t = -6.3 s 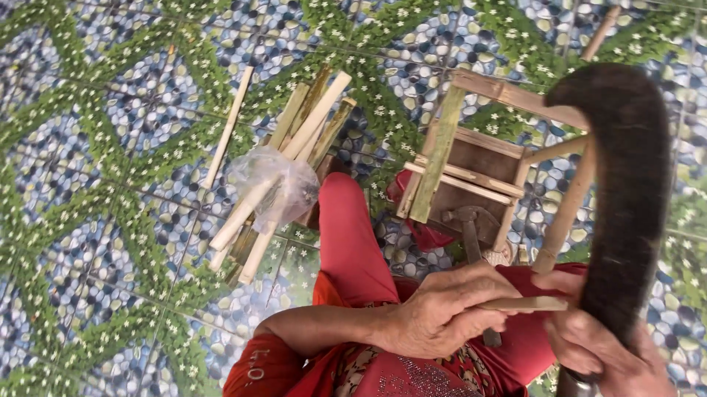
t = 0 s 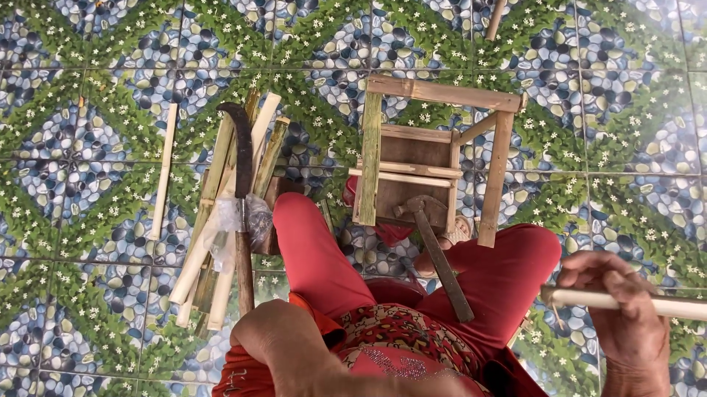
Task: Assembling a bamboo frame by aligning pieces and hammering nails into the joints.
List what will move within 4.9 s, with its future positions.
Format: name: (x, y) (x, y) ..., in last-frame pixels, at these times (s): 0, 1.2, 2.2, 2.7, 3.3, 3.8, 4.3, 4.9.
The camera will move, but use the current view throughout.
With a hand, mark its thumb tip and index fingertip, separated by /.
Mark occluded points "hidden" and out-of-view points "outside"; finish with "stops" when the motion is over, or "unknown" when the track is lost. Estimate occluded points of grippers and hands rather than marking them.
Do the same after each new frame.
claw hammer: (435, 254) (431, 244) (569, 306) (588, 311) (589, 307) (587, 311) (581, 308) (572, 298)
thin brownish bamboo slat: (652, 305) (376, 159) (328, 241) (335, 259) (395, 187) (391, 186) (390, 190) (385, 201)
thin pale bamboo slat: (401, 178) (401, 178) (401, 178) (401, 178) (401, 178) (401, 178) (401, 178) (400, 196)
left hand: outside (381, 192)/(356, 166) (332, 247)/(333, 259) (347, 248)/(350, 257) (400, 168)/(409, 164) (406, 170)/(408, 162) (389, 184)/(397, 185) (387, 191)/(394, 195)
right hand: (608, 281)/(569, 271) (431, 276)/(439, 271) (503, 309)/(512, 330) (521, 312)/(527, 325) (529, 316)/(530, 333) (530, 324)/(530, 337) (529, 319)/(533, 324) (523, 314)/(525, 321)

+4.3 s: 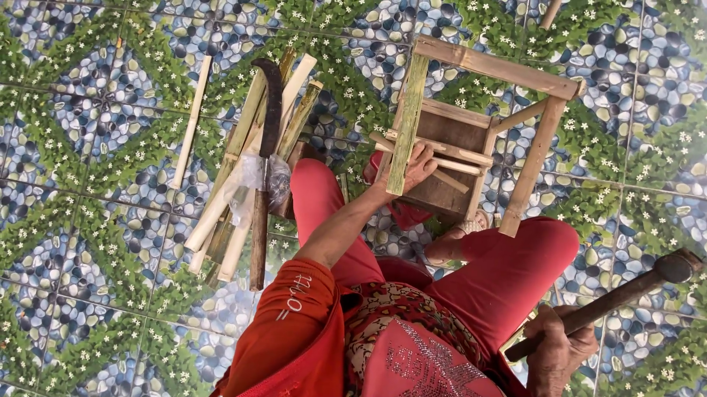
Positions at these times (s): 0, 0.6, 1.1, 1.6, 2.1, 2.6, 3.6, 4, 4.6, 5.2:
claw hammer: (610, 302) (603, 292) (600, 296) (586, 293) (559, 275) (562, 267) (619, 178) (620, 193) (640, 220) (623, 224)
bamboo stool frame: (473, 127) (473, 127) (473, 127) (473, 127) (473, 127) (473, 127) (473, 127) (473, 127) (460, 132) (462, 137)
thin brownish bamboo slat: (420, 163) (416, 172) (319, 196) (220, 188) (234, 187) (230, 185) (240, 189) stops
thin pale bamboo slat: (433, 160) (429, 172) (343, 181) hidden hidden hidden hidden hidden hidden hidden
left hand: (417, 159)/(426, 162) (416, 165)/(422, 170) (321, 185)/(326, 179) (223, 187)/(226, 187) (235, 184)/(236, 187) (241, 188)/(217, 179) (437, 213)/(446, 199) (482, 139)/(481, 124) (512, 117)/(530, 97) (531, 135)/(542, 105)
right hand: (547, 310)/(550, 315) (540, 305)/(542, 311) (545, 302)/(547, 304) (541, 299)/(543, 299) (513, 288)/(511, 303) (515, 281)/(515, 293) (550, 197)/(574, 208) (558, 206)/(572, 218) (579, 232)/(591, 238) (565, 235)/(578, 247)

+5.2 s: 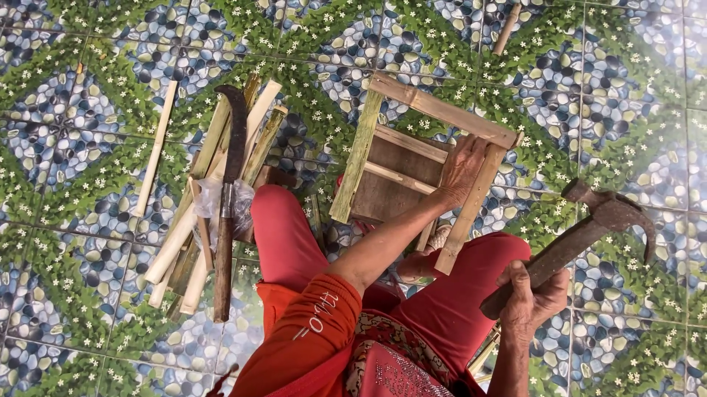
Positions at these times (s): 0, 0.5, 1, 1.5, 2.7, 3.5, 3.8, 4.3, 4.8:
claw hammer: (569, 248) (570, 252) (568, 248) (587, 256) (504, 206) (492, 189) (488, 186) (551, 190) (538, 194)
bamboo stool frame: (420, 165) (417, 171) (429, 170) (440, 183) (410, 175) (408, 168) stops
flat yellowish bamboo slat: hidden hidden hidden (475, 155) (430, 138) (432, 129) stops
left hand: (486, 161)/(493, 134) (493, 161)/(503, 154) (526, 170)/(524, 161) (458, 123)/(467, 111) (401, 105)/(402, 94) (401, 97)/(401, 87) (403, 99)/(400, 87) (406, 101)/(401, 88) (411, 101)/(403, 92)
right hand: (518, 259)/(531, 272) (522, 261)/(533, 269) (518, 261)/(530, 271) (529, 274)/(550, 277) (457, 224)/(486, 221) (437, 202)/(463, 201) (434, 200)/(462, 202) (530, 227)/(549, 222) (543, 232)/(564, 216)

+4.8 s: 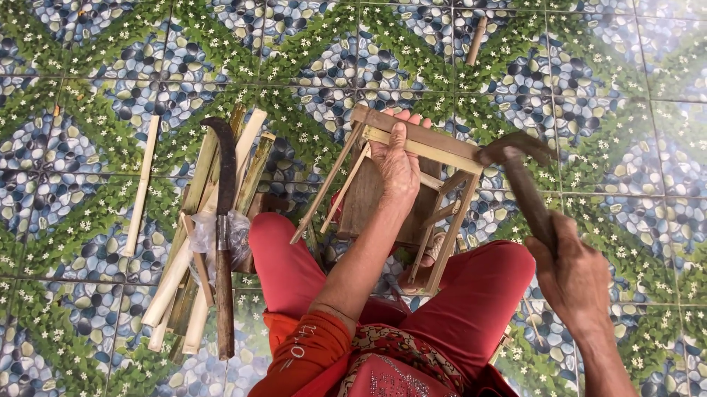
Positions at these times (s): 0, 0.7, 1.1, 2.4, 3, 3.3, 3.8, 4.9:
claw hammer: (530, 201) (536, 186) (432, 125) (538, 170) (538, 196) (554, 224) (553, 240) (442, 121)
flat yellowish bamboo slat: (423, 150) (429, 156) (424, 151) (436, 155) (436, 155) (436, 155) (430, 161) (267, 242)
left hand: (400, 122)/(391, 113) (408, 127)/(400, 112) (413, 129)/(403, 118) (415, 127)/(411, 117) (415, 127)/(410, 117) (414, 126)/(410, 116) (400, 134)/(402, 117) (264, 219)/(281, 218)
right hand: (540, 237)/(557, 220) (537, 229)/(554, 208) (453, 170)/(460, 142) (543, 212)/(556, 183) (545, 237)/(554, 219) (550, 267)/(564, 246) (530, 267)/(537, 261) (435, 159)/(436, 146)

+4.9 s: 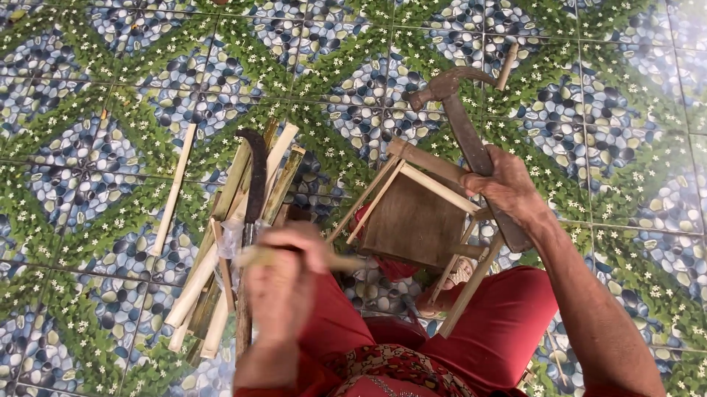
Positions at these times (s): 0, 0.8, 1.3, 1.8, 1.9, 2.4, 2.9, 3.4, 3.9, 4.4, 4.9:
claw hammer: (473, 149) (532, 160) (540, 166) (560, 214) (551, 222) (473, 272) (504, 256) (511, 269) (481, 276) (490, 276) (536, 322)
bamboo stool frame: (425, 221) (429, 245) (425, 228) (447, 216) (443, 215) (445, 213) (447, 212) (450, 210) (449, 209) stops
flat yellowish bamboo slat: (300, 259) (364, 169) (380, 157) (403, 146) (404, 143) (407, 137) (403, 141) (403, 142) (404, 142) (397, 142) (304, 192)
left hand: (300, 237)/(315, 237) (389, 190)/(395, 152) (417, 177)/(420, 159) (430, 168)/(430, 160) (430, 166)/(430, 159) (435, 163)/(435, 154) (440, 165)/(441, 146) (442, 163)/(446, 140) (448, 159)/(447, 139) (439, 155)/(439, 128) (317, 178)/(327, 158)
right hand: (464, 186)/(465, 173) (514, 206)/(513, 191) (513, 192)/(516, 180) (530, 223)/(537, 217) (526, 233)/(533, 226) (471, 260)/(470, 262) (483, 263)/(486, 260) (479, 281)/(491, 277) (463, 282)/(472, 281) (473, 282)/(481, 277) (507, 329)/(515, 323)

